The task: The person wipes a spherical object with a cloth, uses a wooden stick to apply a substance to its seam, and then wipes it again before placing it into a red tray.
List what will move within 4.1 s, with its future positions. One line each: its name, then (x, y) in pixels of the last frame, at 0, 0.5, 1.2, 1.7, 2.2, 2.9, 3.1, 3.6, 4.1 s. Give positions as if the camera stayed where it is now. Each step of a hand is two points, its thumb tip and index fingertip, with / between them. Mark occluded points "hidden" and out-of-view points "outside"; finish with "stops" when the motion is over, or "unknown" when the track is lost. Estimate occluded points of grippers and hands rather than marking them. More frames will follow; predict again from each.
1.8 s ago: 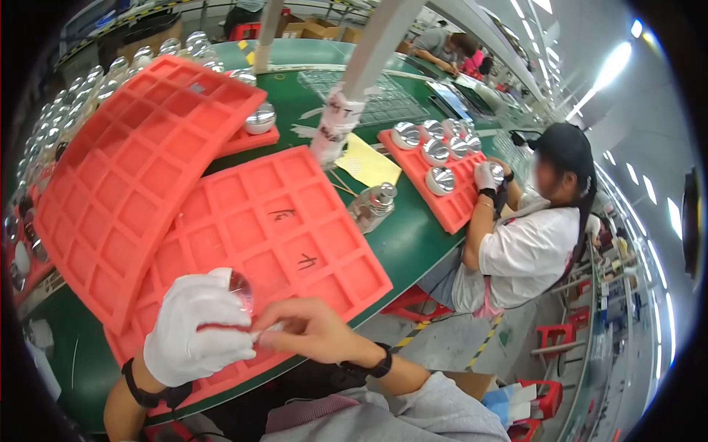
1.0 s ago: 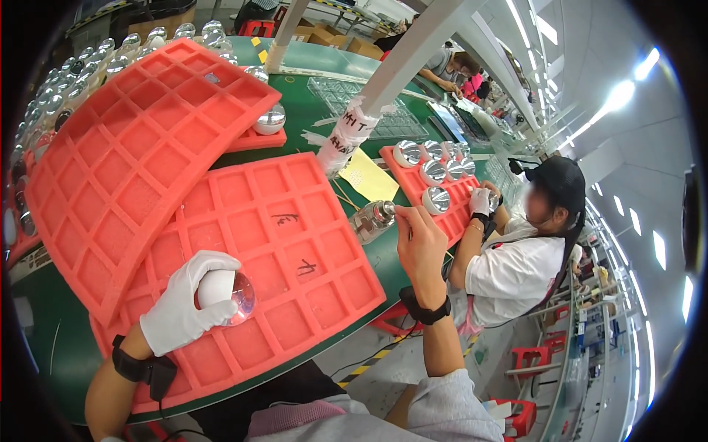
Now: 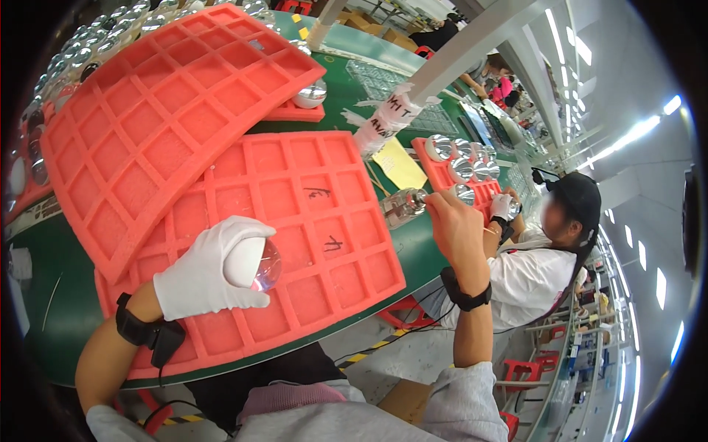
half-white, half-clear sphere: (252, 264) (256, 264) (254, 265) (253, 262) (235, 257) (234, 268) (265, 270) stops
small white cloth: (425, 198) (432, 198) (425, 198) (379, 219) (307, 252) (267, 281) (287, 271) (289, 271) (286, 276)
thin wooden stick: (488, 231) (487, 232) (486, 233) (486, 219) (387, 265) (336, 290) hidden hidden hidden
left hand: (265, 301)/(269, 237) (264, 307)/(270, 237) (262, 304)/(269, 238) (257, 304)/(266, 238) (239, 295)/(247, 229) (249, 304)/(247, 236) (263, 298)/(274, 225) (266, 294)/(278, 244) (260, 288)/(274, 248)
right hand: (430, 207)/(430, 203) (437, 205)/(439, 200) (429, 207)/(431, 205) (426, 209)/(428, 207) (319, 260)/(324, 249) (262, 287)/(264, 274) (292, 275)/(291, 267) (294, 279)/(286, 271) (298, 283)/(284, 277)

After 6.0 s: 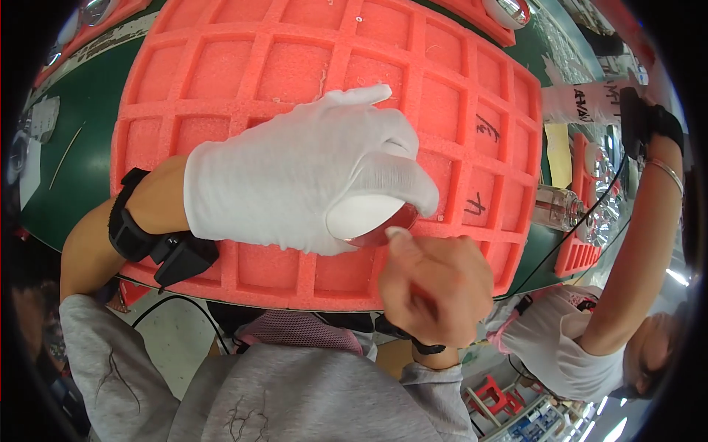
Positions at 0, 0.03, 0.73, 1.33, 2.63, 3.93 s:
small white cloth: (396, 232) (391, 237) (410, 219) (410, 221) (400, 231) (401, 228)
left hand: (361, 225)/(403, 211) (361, 225)/(403, 211) (360, 226)/(399, 215) (357, 231)/(401, 215) (351, 204)/(411, 180) (349, 209)/(407, 182)

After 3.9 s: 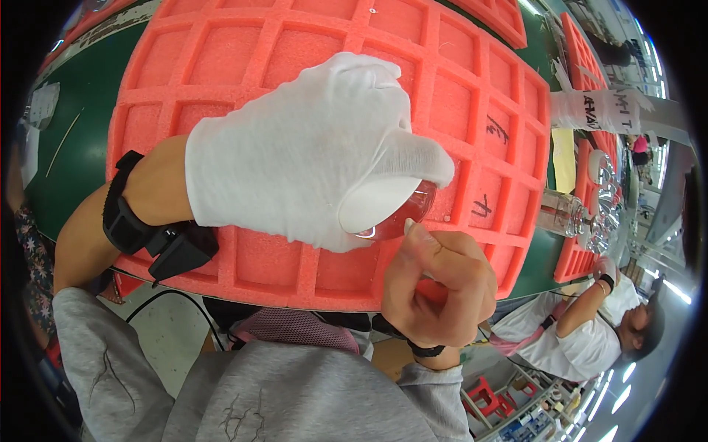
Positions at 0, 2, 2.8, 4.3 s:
half-white, half-clear sphere: (387, 206) (388, 208) (389, 210) (394, 220)
small white cloth: (409, 227) hidden (392, 237) (389, 245)
left hand: (354, 204)/(417, 179) (354, 205)/(412, 180) (354, 201)/(410, 181) (369, 211)/(405, 195)

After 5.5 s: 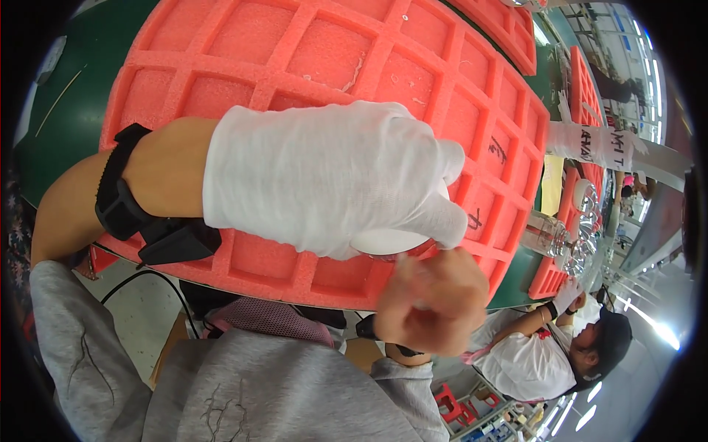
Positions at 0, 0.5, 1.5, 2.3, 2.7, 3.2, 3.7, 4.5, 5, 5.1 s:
half-white, half-clear sphere: (393, 242) (404, 234) (400, 240) (409, 230) (395, 217) (395, 219) (404, 232) (414, 233) (411, 233) (405, 230)
small white cloth: (403, 260) (421, 245) (419, 249) (386, 238) (387, 241) (409, 235) (434, 277) (417, 284) (410, 288) (430, 280)
left hand: (388, 221)/(405, 217) (390, 218)/(428, 217) (361, 229)/(428, 209) (385, 207)/(437, 194) (353, 218)/(427, 201) (363, 218)/(434, 203) (358, 211)/(419, 189) (367, 212)/(409, 189) (365, 214)/(407, 189) (363, 217)/(405, 187)
right hand: (402, 245)/(419, 269) (401, 244)/(416, 263) (420, 254)/(420, 262) (394, 245)/(403, 246) (396, 243)/(413, 245) (414, 237)/(425, 242) (405, 247)/(417, 252) (408, 251)/(420, 260) (410, 251)/(423, 259) (417, 242)/(430, 252)

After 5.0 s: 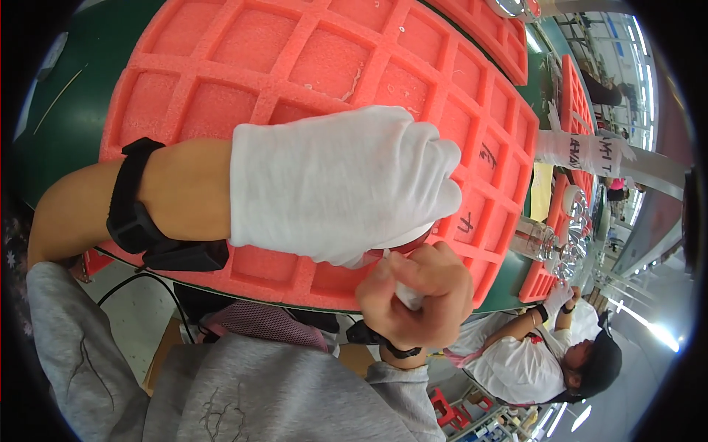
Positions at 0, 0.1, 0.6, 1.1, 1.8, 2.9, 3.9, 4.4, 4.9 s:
half-white, half-clear sphere: (405, 238) (399, 235) (394, 220) (397, 210) (412, 221) (418, 239) (407, 216) (412, 219) (406, 218)
small white cloth: (405, 290) (424, 282) (422, 249) (383, 238) (394, 238) (425, 279) (607, 231) (616, 226) (579, 179)
thin wooden stick: hidden hidden hidden hidden hidden hidden (474, 222) (468, 215) (441, 213)
left hand: (360, 219)/(401, 195) (358, 222)/(399, 194) (367, 220)/(428, 183) (370, 216)/(427, 181) (367, 214)/(419, 182) (381, 208)/(407, 191) (375, 223)/(400, 172) (376, 219)/(391, 175) (375, 220)/(397, 170)
right hand: (404, 254)/(417, 262) (411, 246)/(423, 255) (417, 231)/(432, 230) (371, 246)/(393, 246) (407, 237)/(425, 250) (406, 245)/(428, 262) (629, 207)/(604, 246) (627, 186)/(589, 231) (593, 161)/(554, 196)

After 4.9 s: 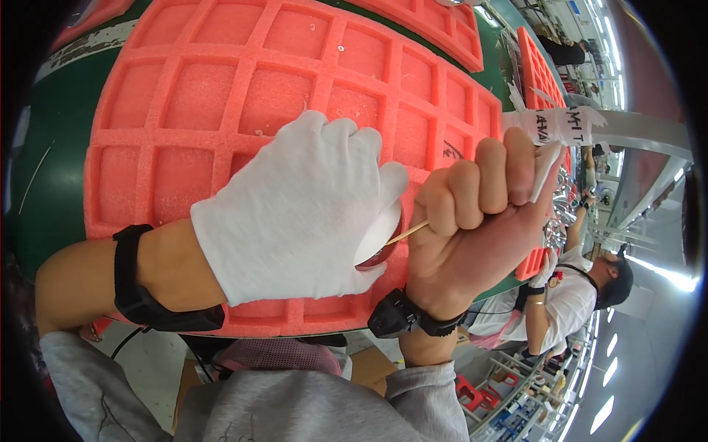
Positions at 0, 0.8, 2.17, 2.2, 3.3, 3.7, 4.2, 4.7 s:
half-white, half-clear sphere: (379, 238) (376, 240) (373, 239) (371, 240) (374, 222) (389, 227) (361, 223) (365, 218)
small white cloth: (544, 171) (548, 182) (553, 189) (556, 196) (559, 197) (493, 230) (394, 268) (396, 248)
left hand: (350, 245)/(361, 195) (347, 241)/(371, 196) (352, 249)/(367, 199) (351, 249)/(368, 200) (408, 188)/(397, 183) (363, 274)/(402, 205) (352, 273)/(394, 216) (347, 268)/(397, 213)
right hand: (558, 149)/(519, 195) (570, 157)/(523, 203) (564, 162)/(521, 206) (565, 166)/(518, 211) (565, 184)/(537, 212) (506, 234)/(481, 221) (389, 263)/(402, 256) (382, 248)/(404, 246)

